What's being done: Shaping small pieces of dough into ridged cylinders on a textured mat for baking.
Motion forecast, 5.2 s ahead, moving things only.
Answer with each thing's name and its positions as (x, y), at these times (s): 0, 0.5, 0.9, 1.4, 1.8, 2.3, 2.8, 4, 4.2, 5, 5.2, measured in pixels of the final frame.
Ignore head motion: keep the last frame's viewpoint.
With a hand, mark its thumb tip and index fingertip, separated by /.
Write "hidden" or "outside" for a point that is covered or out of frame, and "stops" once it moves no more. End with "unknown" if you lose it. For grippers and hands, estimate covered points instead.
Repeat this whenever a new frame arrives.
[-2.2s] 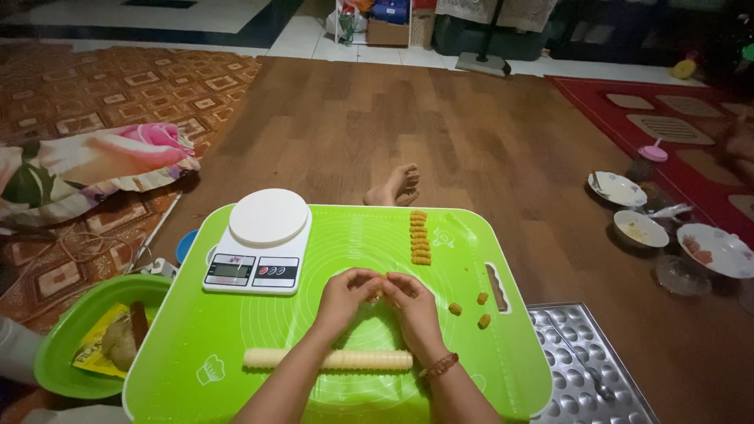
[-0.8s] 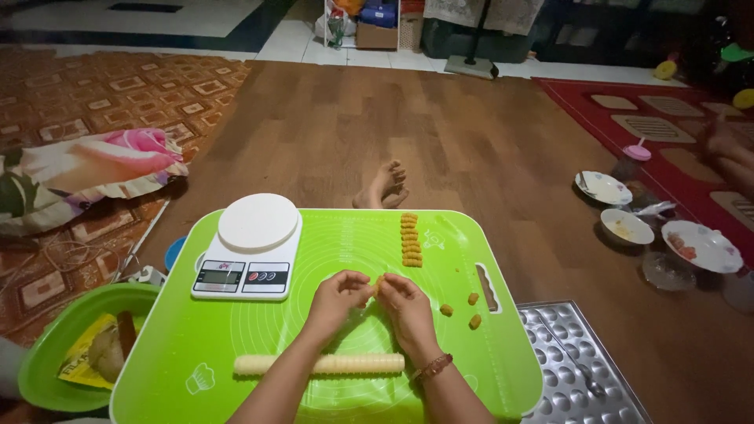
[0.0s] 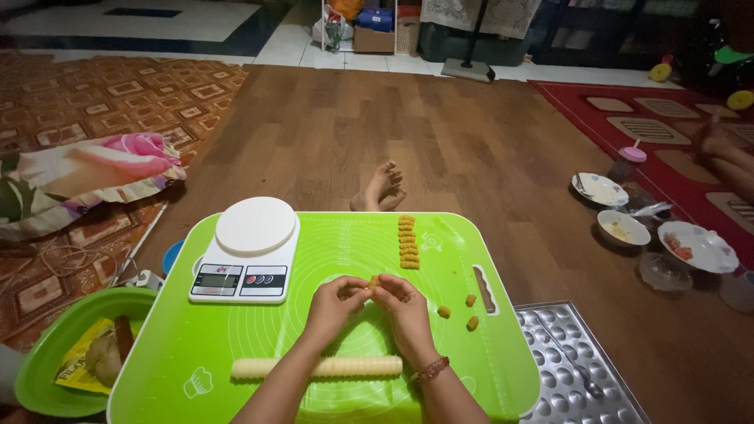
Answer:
small orange dough piece: (373, 283) (370, 286) (372, 286) (369, 287) (373, 287) (407, 265) stops
small orange dough piece: (443, 312) (443, 312) (443, 312) (443, 312) (443, 312) hidden hidden hidden hidden hidden (349, 325)
left hand: (369, 296)/(369, 290) (365, 292)/(367, 289) (364, 288)/(370, 293) (364, 289)/(367, 291) (351, 278)/(356, 280) (352, 284)/(357, 283) (353, 286)/(360, 286) (358, 294)/(363, 292) (359, 295)/(364, 293) (351, 266)/(357, 253) (330, 281)/(319, 270)
right hand: (377, 292)/(378, 278) (371, 298)/(372, 283) (372, 299)/(373, 281) (370, 297)/(370, 285) (372, 294)/(379, 277) (414, 274)/(405, 266) (439, 267)/(433, 253) (409, 274)/(406, 267) (409, 275)/(407, 266) (353, 322)/(346, 293) (367, 292)/(373, 259)

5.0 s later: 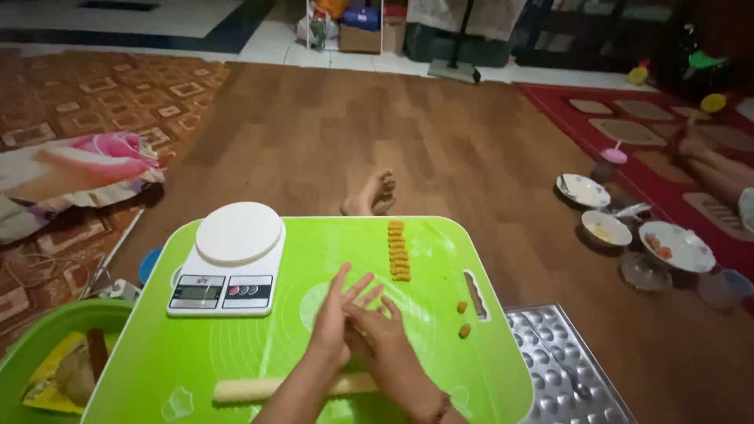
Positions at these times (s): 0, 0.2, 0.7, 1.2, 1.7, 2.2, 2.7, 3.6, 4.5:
cream ridged rolling pin: (304, 386) (304, 386) (304, 386) (304, 386) (327, 388) (304, 389) (299, 394) (295, 327) (313, 365)
small orange dough piece: hidden (339, 339) hidden hidden hidden hidden (339, 316) stops
left hand: (341, 278)/(347, 263) (319, 294)/(307, 282) (311, 291)/(299, 256) (322, 289)/(278, 256) (385, 294)/(370, 254) (393, 291)/(377, 248) (355, 259)/(347, 232) (289, 339)/(294, 313) (344, 403)/(339, 362)
right hand: (343, 337)/(335, 307) (358, 308)/(364, 271) (366, 326)/(335, 253) (333, 370)/(360, 289) (352, 405)/(360, 377) (362, 402)/(361, 379) (366, 406)/(364, 378) (324, 285)/(313, 291) (376, 304)/(364, 295)

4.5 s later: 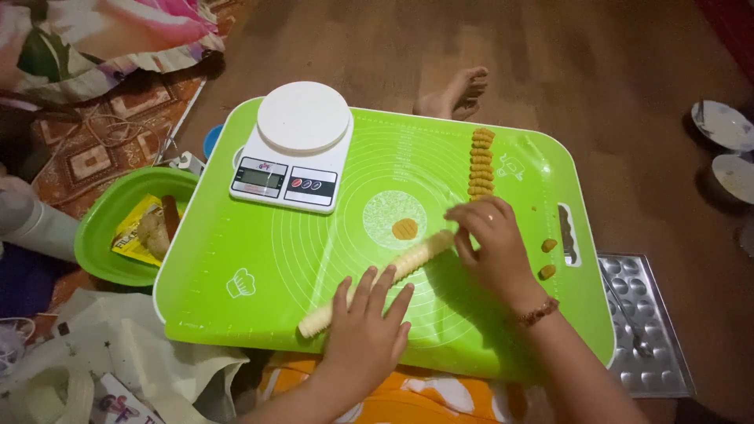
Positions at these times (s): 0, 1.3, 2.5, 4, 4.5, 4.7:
cream ridged rolling pin: (379, 283) (378, 299) (382, 297) (386, 294) (383, 262) (383, 262)
small orange dough piece: (404, 228) hidden hidden hidden (434, 196) (440, 187)
left hand: (407, 325)/(407, 284) (407, 323)/(412, 311) (406, 314)/(406, 312) (403, 317)/(407, 313) (426, 195)/(427, 186) (438, 193)/(437, 187)
right hand: (458, 229)/(446, 218) (395, 246)/(398, 242) (416, 258)/(395, 245) (405, 249)/(399, 244) (451, 188)/(442, 184) (445, 194)/(450, 185)

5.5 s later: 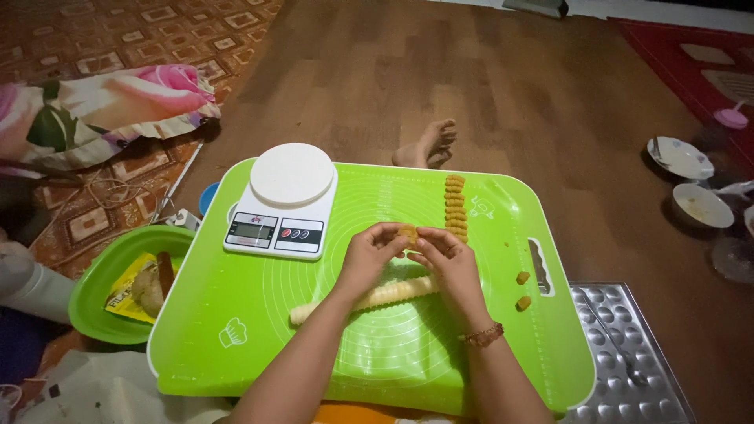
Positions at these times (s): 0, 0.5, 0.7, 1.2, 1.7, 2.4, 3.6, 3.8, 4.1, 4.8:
left hand: (408, 241)/(404, 226) (405, 238)/(407, 232) (404, 237)/(406, 232) (415, 241)/(413, 237) (409, 240)/(405, 237) (415, 240)/(410, 234) (405, 245)/(406, 232) (399, 238)/(405, 231) (401, 238)/(406, 237) (424, 250)/(416, 212)
right hand: (417, 242)/(420, 228) (422, 236)/(419, 234) (426, 231)/(422, 228) (417, 246)/(425, 230) (416, 244)/(422, 232) (420, 247)/(426, 222) (411, 253)/(409, 240) (408, 258)/(414, 236) (411, 253)/(414, 233) (449, 247)/(449, 197)

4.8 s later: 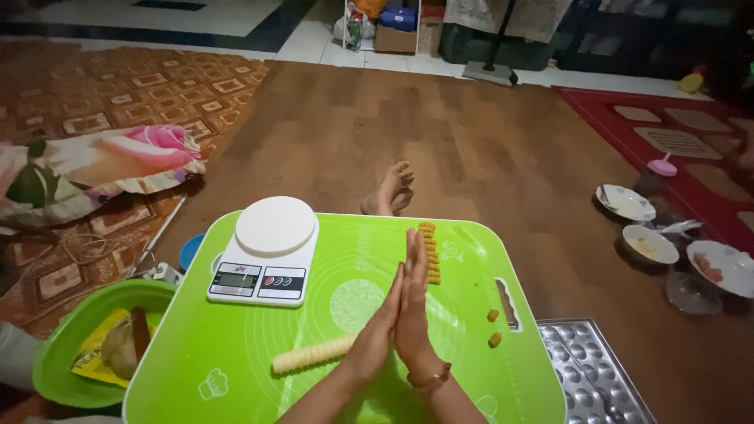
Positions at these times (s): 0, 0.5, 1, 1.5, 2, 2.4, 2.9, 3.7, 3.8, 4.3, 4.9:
cream ridged rolling pin: (350, 345) (350, 345) (350, 345) (340, 362) (344, 368) (345, 367) (322, 373) (316, 320) (317, 324) (333, 343) (341, 365)
left hand: (396, 284)/(389, 251) (349, 269)/(347, 236) (382, 279)/(344, 241) (408, 295)/(402, 256) (415, 289)/(401, 249) (419, 293)/(405, 249) (351, 328)/(361, 284) (326, 325)/(329, 300) (336, 337)/(330, 304) (359, 380)/(349, 333) (364, 396)/(361, 361)
right hand: (419, 280)/(418, 236) (405, 323)/(392, 248) (390, 315)/(391, 251) (390, 367)/(397, 350) (387, 379)/(400, 360) (387, 375)/(399, 358) (384, 377)/(385, 355) (369, 304)/(352, 295) (381, 309)/(349, 300) (396, 336)/(382, 329) (375, 322)/(355, 300)

